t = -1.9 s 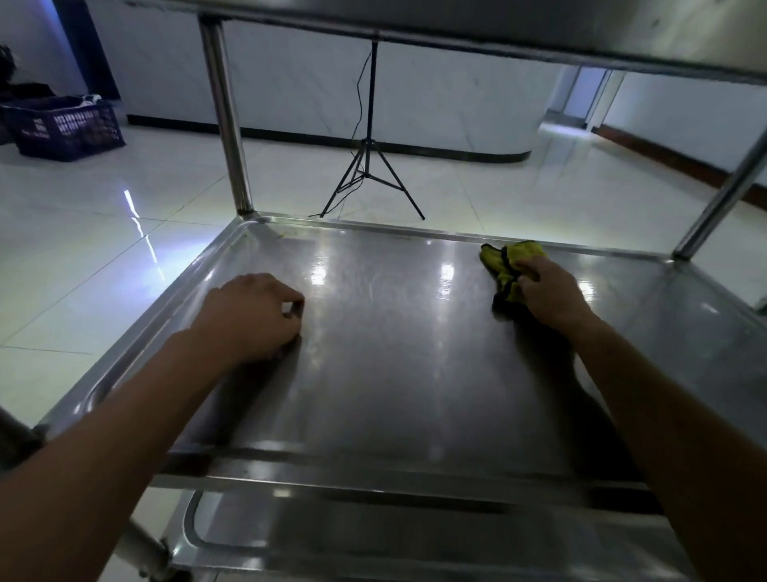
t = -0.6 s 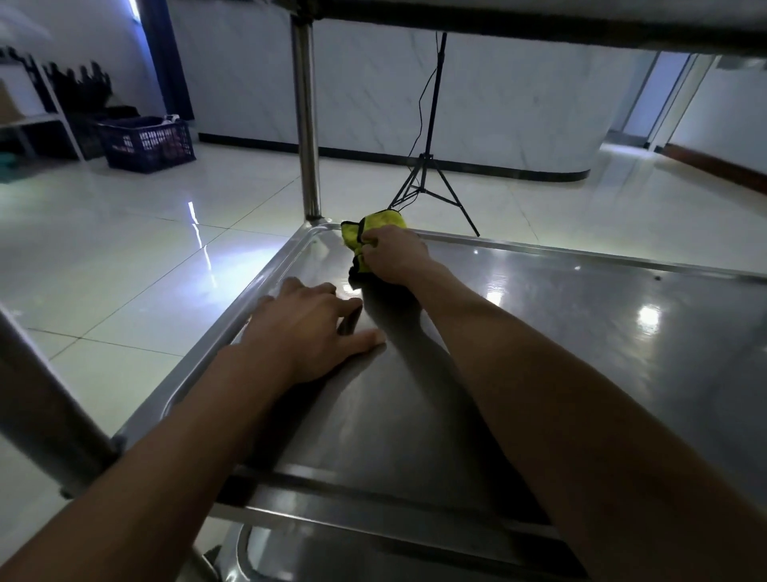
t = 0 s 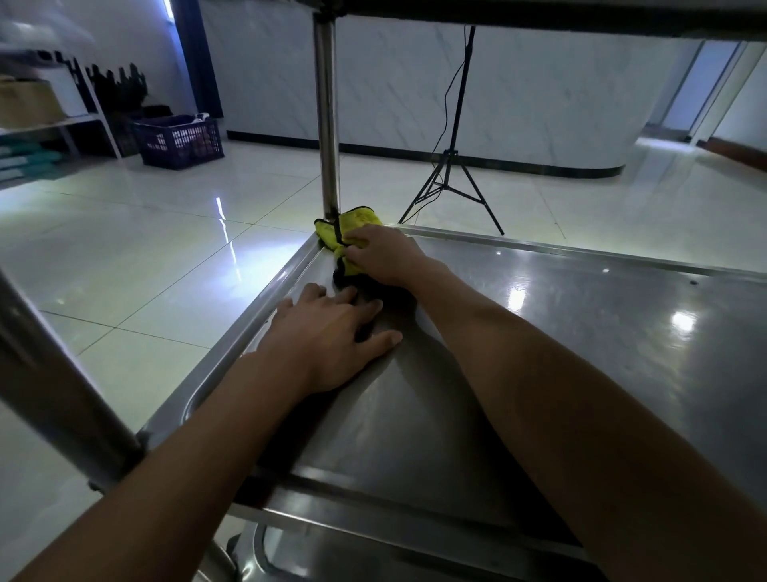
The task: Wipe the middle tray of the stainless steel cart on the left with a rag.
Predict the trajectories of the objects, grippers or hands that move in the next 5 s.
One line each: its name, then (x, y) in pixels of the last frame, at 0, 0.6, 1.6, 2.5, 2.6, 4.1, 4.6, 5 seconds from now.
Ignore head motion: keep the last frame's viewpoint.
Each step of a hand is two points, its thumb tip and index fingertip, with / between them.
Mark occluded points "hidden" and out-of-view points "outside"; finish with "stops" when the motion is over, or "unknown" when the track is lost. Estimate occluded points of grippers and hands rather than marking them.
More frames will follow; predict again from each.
yellow rag with black trim: (350, 236) (547, 256) (326, 251) (287, 335) (289, 344) (327, 514) (409, 557) outside
left hand: (399, 332)/(381, 301) (414, 342)/(385, 325) (340, 381)/(306, 369) (311, 474)/(286, 484) (319, 482)/(293, 496) outside/(273, 508) outside/(295, 478) outside/(391, 547)
right hand: (348, 250)/(343, 241) (553, 270)/(541, 263) (329, 270)/(319, 277) (302, 361)/(284, 341) (302, 372)/(285, 350) outside/(309, 523) outside/(427, 575) outside

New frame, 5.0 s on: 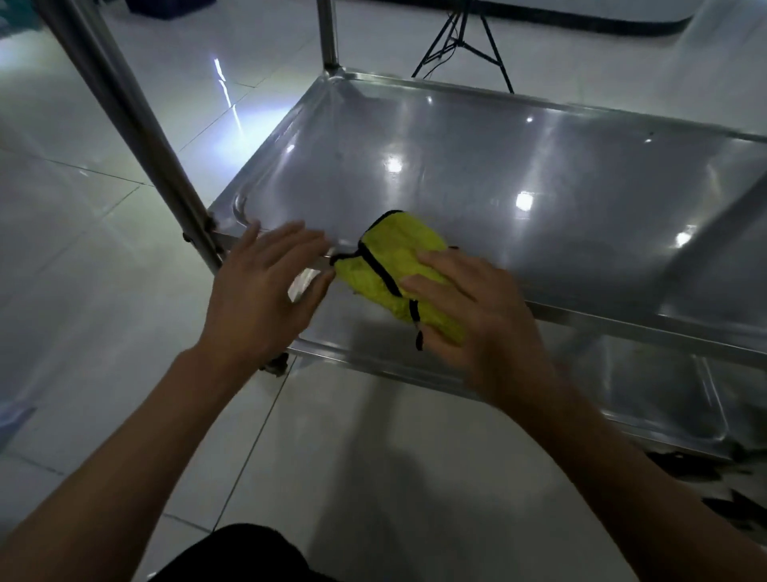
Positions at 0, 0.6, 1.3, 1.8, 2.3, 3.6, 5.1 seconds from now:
yellow rag with black trim: (398, 266) (502, 381) (577, 382) (539, 366) (510, 352) (690, 394) (596, 334)
left hand: (327, 272)/(323, 241) (429, 379)/(432, 369) (505, 411)/(515, 390) (504, 421)/(512, 397) (486, 394)/(486, 395) (531, 408)/(520, 408) (539, 384)/(541, 372)
right hand: (427, 322)/(410, 280) (511, 409)/(512, 371) (577, 381)/(576, 365) (540, 390)/(544, 363) (511, 376)/(504, 357) (698, 421)/(687, 399) (599, 354)/(596, 339)

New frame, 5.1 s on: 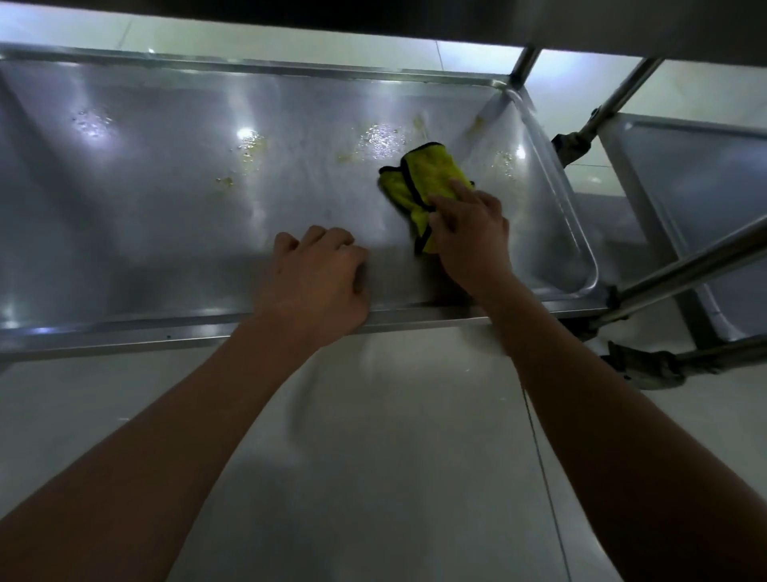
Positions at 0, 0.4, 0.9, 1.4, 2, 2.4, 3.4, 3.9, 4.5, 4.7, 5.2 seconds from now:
yellow rag with black trim: (427, 188) (533, 190) (380, 172) (296, 172) (527, 178) (417, 191) (293, 230) (272, 230) (122, 245) outside outside
left hand: (353, 284)/(358, 265) (375, 291)/(364, 268) (363, 297)/(331, 286) (332, 297)/(309, 284) (340, 293)/(317, 271) (338, 294)/(316, 275) (247, 307)/(227, 283) (127, 324)/(118, 294) outside outside outside
right hand: (435, 216)/(430, 198) (538, 213)/(537, 195) (377, 198)/(373, 183) (294, 199)/(289, 185) (532, 202)/(525, 189) (418, 222)/(412, 206) (294, 269)/(293, 246) (262, 276)/(272, 244) (104, 297)/(123, 259) outside outside

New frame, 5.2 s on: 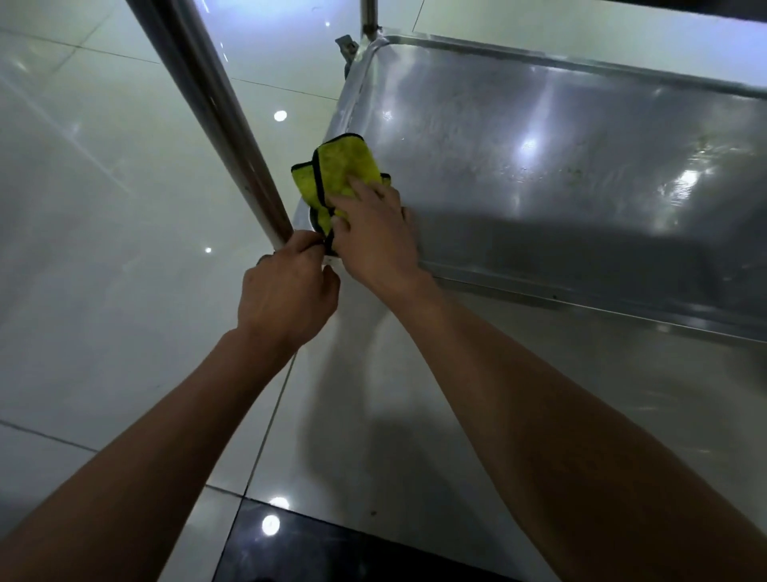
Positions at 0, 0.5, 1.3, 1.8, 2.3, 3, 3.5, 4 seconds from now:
yellow rag with black trim: (338, 180) (548, 195) (562, 171) (359, 128) (433, 134) (683, 186) (505, 129) (342, 123)
left hand: (320, 269)/(321, 259) (467, 243)/(453, 229) (440, 248)/(416, 234) (403, 249)/(385, 259) (413, 250)/(393, 236) (456, 237)/(436, 220) (442, 239)/(417, 219) (393, 251)/(381, 222)
right hand: (341, 215)/(329, 202) (543, 231)/(535, 211) (543, 205)/(544, 184) (346, 161)/(340, 144) (427, 169)/(429, 150) (668, 215)/(663, 199) (487, 163)/(488, 147) (329, 153)/(319, 135)

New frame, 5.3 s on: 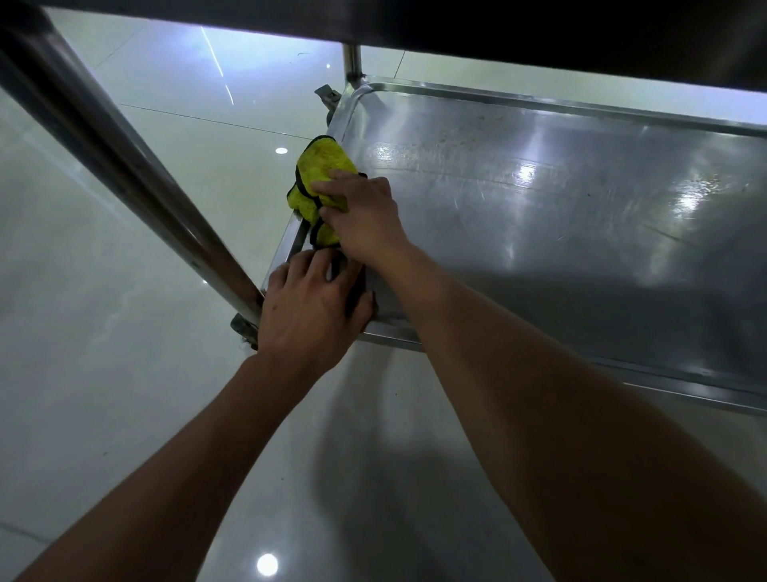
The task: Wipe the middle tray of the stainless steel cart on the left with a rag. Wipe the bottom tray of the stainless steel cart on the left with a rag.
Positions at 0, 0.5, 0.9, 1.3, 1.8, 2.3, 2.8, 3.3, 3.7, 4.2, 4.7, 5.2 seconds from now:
yellow rag with black trim: (322, 182) (472, 178) (541, 194) (386, 193) (319, 202) (464, 204) (588, 231) (577, 273) (479, 350) hidden hidden hidden
left hand: (364, 292)/(350, 267) (363, 293)/(347, 281) (361, 294)/(342, 285) (356, 291)/(341, 278) (350, 295)/(336, 289) (377, 289)/(364, 272) (434, 301)/(415, 291) (452, 327)/(439, 288) (358, 401)/(333, 330) unknown
right hand: (323, 205)/(310, 182) (477, 207)/(467, 188) (533, 223)/(532, 206) (383, 218)/(379, 205) (338, 224)/(319, 206) (472, 232)/(464, 211) (581, 261)/(593, 240) (590, 316)/(580, 282) (498, 388)/(466, 350) unknown

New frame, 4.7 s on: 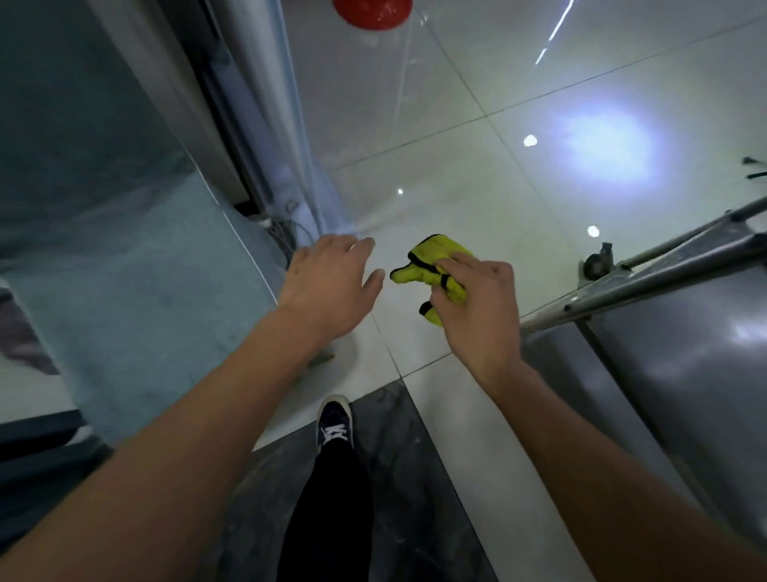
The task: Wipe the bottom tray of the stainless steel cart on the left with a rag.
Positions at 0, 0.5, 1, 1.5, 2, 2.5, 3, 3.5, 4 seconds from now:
yellow rag with black trim: (433, 269) (518, 40) outside outside outside outside outside outside outside
left hand: (377, 265)/(366, 235) (390, 39)/(380, 20) outside outside outside outside outside outside outside
right hand: (440, 285)/(434, 258) (525, 67)/(517, 40) outside outside outside outside outside outside outside

